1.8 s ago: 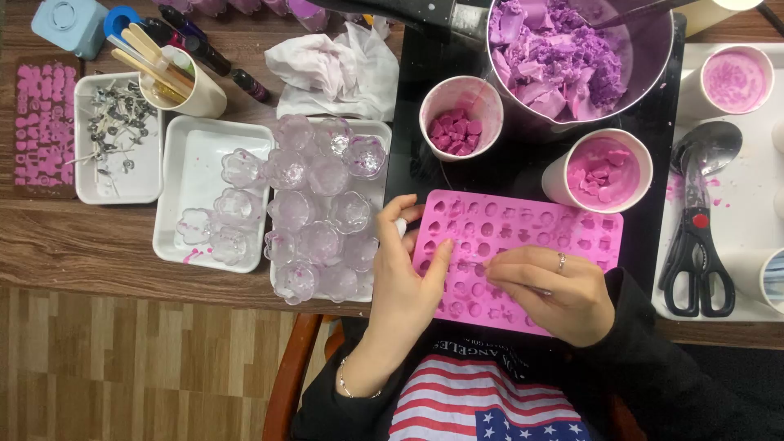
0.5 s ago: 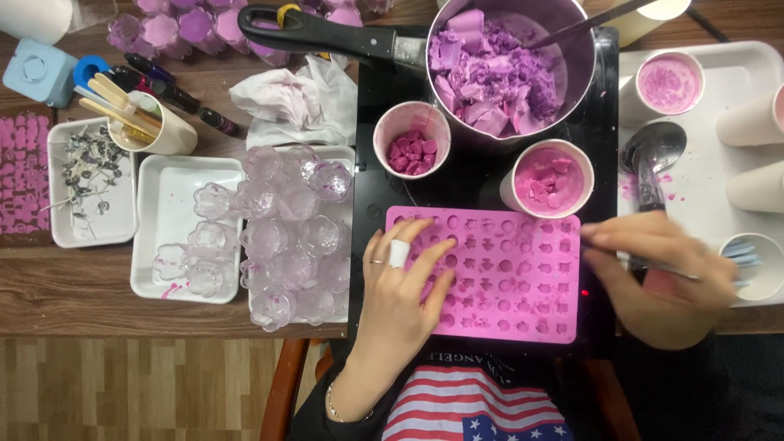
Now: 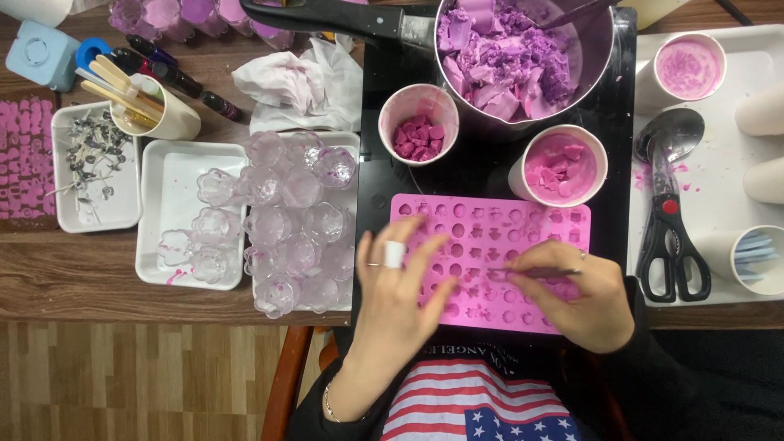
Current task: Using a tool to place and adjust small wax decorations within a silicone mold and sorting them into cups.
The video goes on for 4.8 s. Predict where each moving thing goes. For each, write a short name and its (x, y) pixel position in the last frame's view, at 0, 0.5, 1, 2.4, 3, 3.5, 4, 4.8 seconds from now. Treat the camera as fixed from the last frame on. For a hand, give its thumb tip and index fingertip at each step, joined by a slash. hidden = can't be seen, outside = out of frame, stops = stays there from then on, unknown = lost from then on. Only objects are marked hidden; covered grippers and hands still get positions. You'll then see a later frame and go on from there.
pink silicone mold: (489, 263) (490, 268) (491, 275) (487, 278) (483, 279) (483, 279) (483, 279) (492, 278)
metal tweezers: (534, 272) (536, 269) hidden (469, 242) (498, 239) (499, 241) (500, 242) (472, 255)
paper cup of dark pink wax shapes: (418, 125) (418, 125) (418, 125) (418, 125) (418, 125) (418, 125) (417, 149) (421, 158)
small pink wax decoration: hidden hidden hidden (427, 238) (456, 253) (417, 151) hidden hidden
left hand: (455, 284)/(443, 238) (412, 246)/(376, 197) (416, 237)/(415, 221) (418, 239)/(422, 230) (453, 271)/(449, 234) (423, 177)/(413, 150) (417, 194)/(411, 181) (417, 260)/(403, 245)
right hand: (513, 286)/(514, 268) (522, 268)/(515, 250) (456, 256)/(435, 231) (444, 242)/(435, 222) (473, 253)/(466, 254) (470, 263)/(456, 251) (470, 267)/(458, 258) (456, 271)/(442, 249)

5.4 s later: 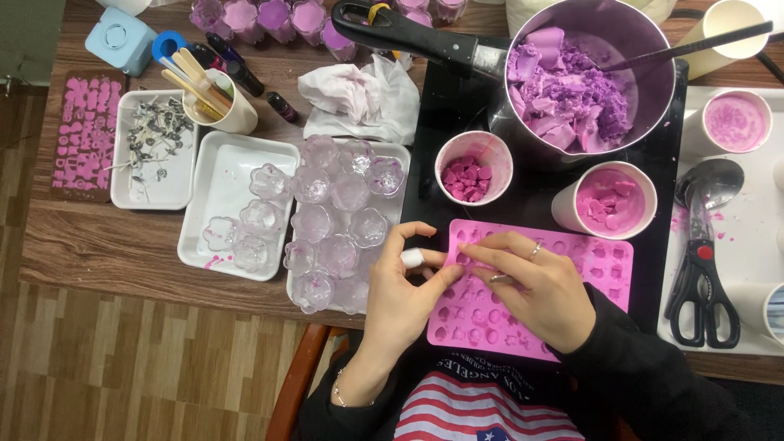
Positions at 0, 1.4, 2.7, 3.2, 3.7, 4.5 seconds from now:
metal tweezers: (500, 278) (543, 256) (502, 281) (499, 279) (495, 286) (520, 260)
left hand: (460, 269)/(436, 233) (493, 277)/(493, 246) (440, 275)/(424, 261) (454, 287)/(432, 251) (453, 284)/(422, 244) (452, 283)/(426, 253)
right hand: (482, 280)/(463, 247) (504, 265)/(493, 265) (482, 292)/(471, 270) (475, 292)/(461, 261) (472, 289)/(456, 262) (492, 271)/(481, 263)

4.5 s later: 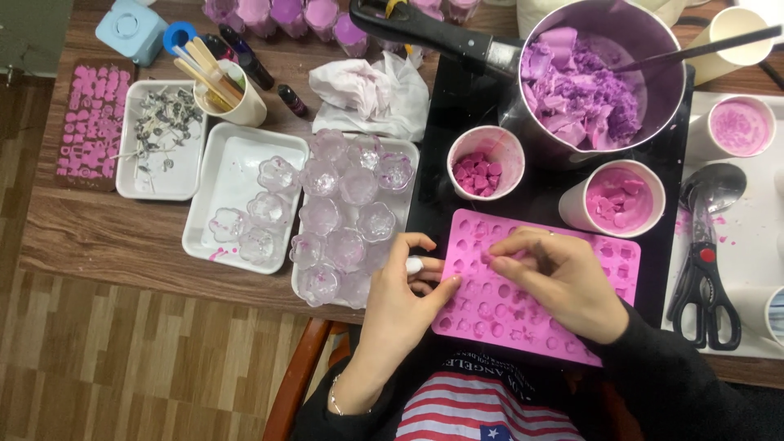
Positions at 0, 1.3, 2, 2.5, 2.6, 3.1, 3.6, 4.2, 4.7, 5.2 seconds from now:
metal tweezers: (527, 257) (577, 272) (519, 290) (518, 286) (518, 287) (532, 288) (690, 261) (675, 234) (573, 292) (475, 347)
left hand: (458, 279)/(433, 248) (454, 277)/(430, 245) (457, 279)/(426, 238) (457, 280)/(427, 240) (457, 278)/(429, 241) (452, 273)/(434, 244) (442, 275)/(433, 263) (480, 271)/(496, 257) (541, 277)/(556, 263) (592, 256)/(607, 246)
right hand: (499, 267)/(488, 259) (580, 264)/(539, 262) (503, 290)/(505, 280) (505, 287)/(503, 279) (505, 286)/(503, 278) (514, 286)/(513, 280) (668, 242)/(668, 236) (641, 215)/(652, 208) (658, 228)/(663, 232) (455, 334)/(457, 309)

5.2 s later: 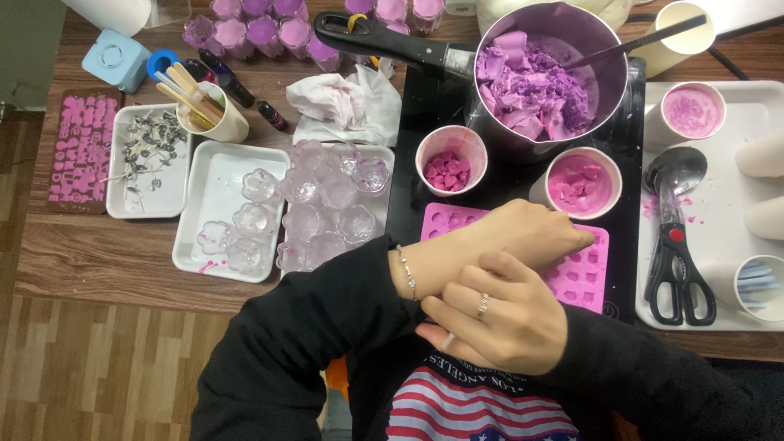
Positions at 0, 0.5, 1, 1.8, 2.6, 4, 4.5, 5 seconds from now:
metal tweezers: (448, 339) (469, 328) (518, 308) (450, 332) (417, 377) (532, 321) (567, 276) (528, 275)
left hand: (562, 249)/(576, 239) (561, 257)/(563, 250) (505, 231)/(505, 217) (426, 251)/(432, 245) (530, 256)/(523, 258) (454, 243)/(447, 231) (420, 264)/(407, 253) (431, 294)/(420, 262)
right hand: (430, 330)/(428, 304) (452, 313)/(449, 294) (499, 280)/(504, 274) (423, 336)/(418, 307) (386, 358)/(375, 343) (486, 298)/(496, 270) (617, 255)/(556, 257) (499, 285)/(487, 270)

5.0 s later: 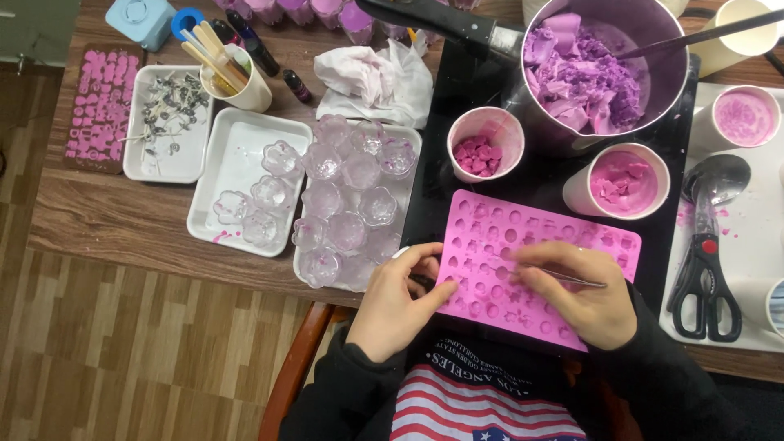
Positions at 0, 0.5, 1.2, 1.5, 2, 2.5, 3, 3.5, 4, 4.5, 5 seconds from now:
pink silicone mold: (537, 272) (535, 269) (543, 266) (544, 263) (546, 261) (548, 259) (547, 259) (545, 258) (539, 264) stops
metal tweezers: (557, 273) (544, 266) (520, 283) (532, 292) (560, 316) (517, 307) (516, 313) (522, 312) (664, 254) (673, 210) (675, 201)
left hand: (453, 285)/(444, 251) (451, 296)/(446, 237) (453, 283)/(448, 245) (456, 284)/(441, 238) (456, 288)/(440, 249) (458, 287)/(426, 240) (458, 285)/(426, 240) (456, 286)/(425, 243) (450, 282)/(420, 242) (448, 282)/(425, 246) (447, 283)/(427, 246)
right hand: (525, 281)/(514, 265) (526, 279)/(515, 263) (503, 292)/(501, 276) (500, 292)/(495, 276) (527, 304)/(514, 283) (508, 324)/(505, 306) (502, 320)/(502, 305) (508, 312)/(507, 301) (634, 234)/(630, 234) (646, 201)/(651, 191) (645, 190)/(661, 175)

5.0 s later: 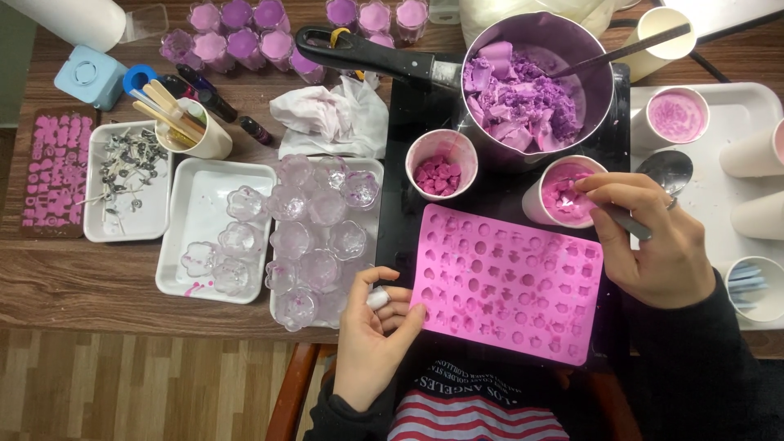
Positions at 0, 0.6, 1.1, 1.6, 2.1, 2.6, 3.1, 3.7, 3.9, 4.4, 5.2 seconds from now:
metal tweezers: (615, 213) (601, 224) (622, 223) (642, 207) (649, 194) (669, 243) (514, 287) (506, 312) (486, 308) (489, 308) (521, 318)
left hand: (420, 310)/(398, 275) (420, 308)/(398, 273) (416, 303)/(395, 269) (503, 257)/(533, 204) (521, 218)/(581, 171) (470, 246)/(472, 212) (427, 293)/(414, 259) (428, 284)/(428, 271) (432, 287)/(431, 272) (439, 290)/(427, 260) (428, 287)/(414, 269)
right hand: (589, 204)/(599, 190) (581, 220)/(579, 205) (591, 215)/(596, 205) (619, 199)/(638, 183) (623, 191)/(643, 172) (626, 234)/(649, 217) (486, 296)/(483, 278) (490, 297)/(481, 287) (465, 300)/(451, 275) (460, 298)/(452, 275) (475, 299)/(475, 286)

